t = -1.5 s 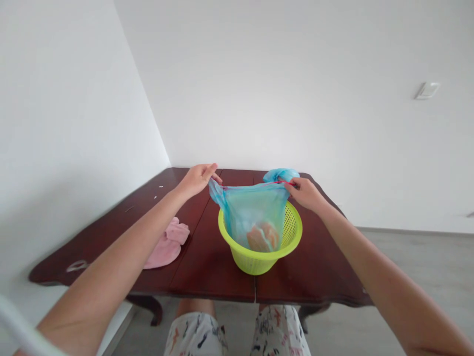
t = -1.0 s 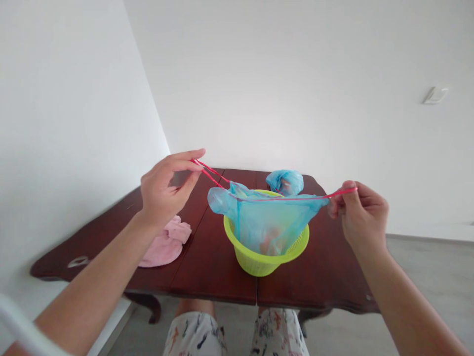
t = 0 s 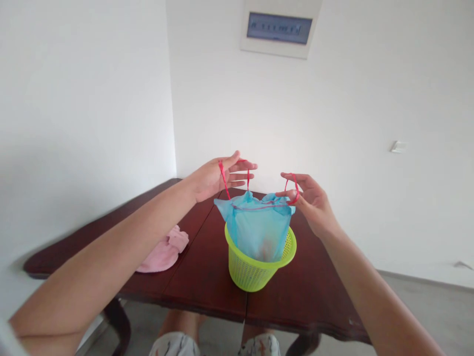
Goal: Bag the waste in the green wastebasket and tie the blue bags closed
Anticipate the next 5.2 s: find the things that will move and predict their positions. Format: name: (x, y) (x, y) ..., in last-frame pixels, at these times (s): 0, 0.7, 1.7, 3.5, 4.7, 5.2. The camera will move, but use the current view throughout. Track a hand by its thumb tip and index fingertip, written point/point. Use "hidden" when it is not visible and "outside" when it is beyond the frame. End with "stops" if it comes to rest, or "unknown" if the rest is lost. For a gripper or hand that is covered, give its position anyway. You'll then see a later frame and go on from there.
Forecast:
blue drawstring bag filled with waste: (258, 225) (262, 251) (269, 241) (296, 217) (305, 173) (290, 211)
pink cloth: (164, 251) (164, 251) (164, 251) (164, 251) (164, 251) (158, 244)
right hand: (288, 190)/(286, 179) (285, 193)/(269, 175) (277, 179)/(287, 183) unknown

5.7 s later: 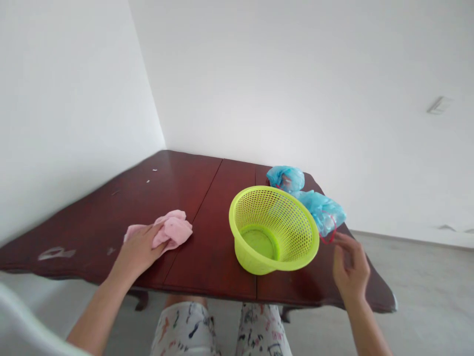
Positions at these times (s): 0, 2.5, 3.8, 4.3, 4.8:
pink cloth: (161, 231) (260, 232) (295, 191) (144, 263) (173, 220)
left hand: (169, 242)/(169, 231) (260, 255)/(235, 217) (259, 241)/(243, 208) (201, 290)/(194, 242) (189, 228)/(181, 214)
right hand: (336, 247)/(335, 235) (249, 234)/(252, 231) (282, 203)/(289, 175) (156, 311)/(144, 260) (288, 299)/(279, 292)

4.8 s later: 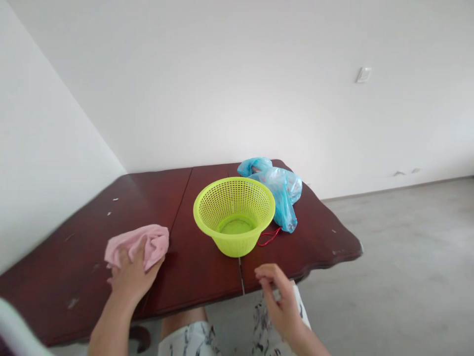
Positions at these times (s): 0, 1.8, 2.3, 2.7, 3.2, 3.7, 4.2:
crumpled blue drawstring bag: (254, 166) (237, 163) (232, 168) (208, 173) (202, 160) (216, 160) (210, 166)
right hand: (266, 281)/(257, 277) (244, 165)/(243, 164) (244, 170)/(241, 169) (225, 178)/(226, 178) (219, 166)/(223, 167) (219, 170)/(224, 177) (224, 165)/(229, 174)

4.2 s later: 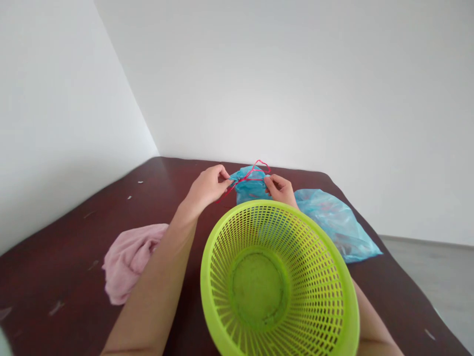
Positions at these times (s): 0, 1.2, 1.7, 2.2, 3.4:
left hand: (232, 182)/(226, 182) (235, 164)/(230, 166) (221, 161)/(218, 173) (222, 160)/(220, 163) (241, 182)/(231, 179)
right hand: (263, 177)/(266, 188) (272, 180)/(278, 178) (278, 177)/(285, 175) unknown

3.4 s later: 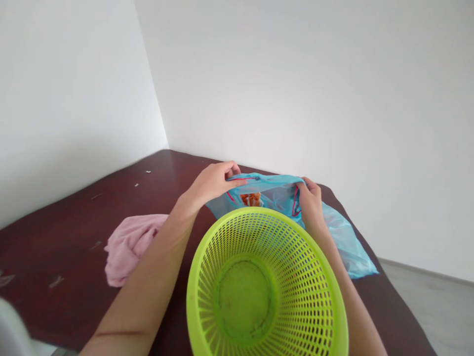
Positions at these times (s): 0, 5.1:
crumpled blue drawstring bag: (263, 192) (248, 185)
left hand: (247, 184)/(239, 180) (248, 170)/(246, 157)
right hand: (295, 180)/(295, 189) (263, 200)/(266, 199)

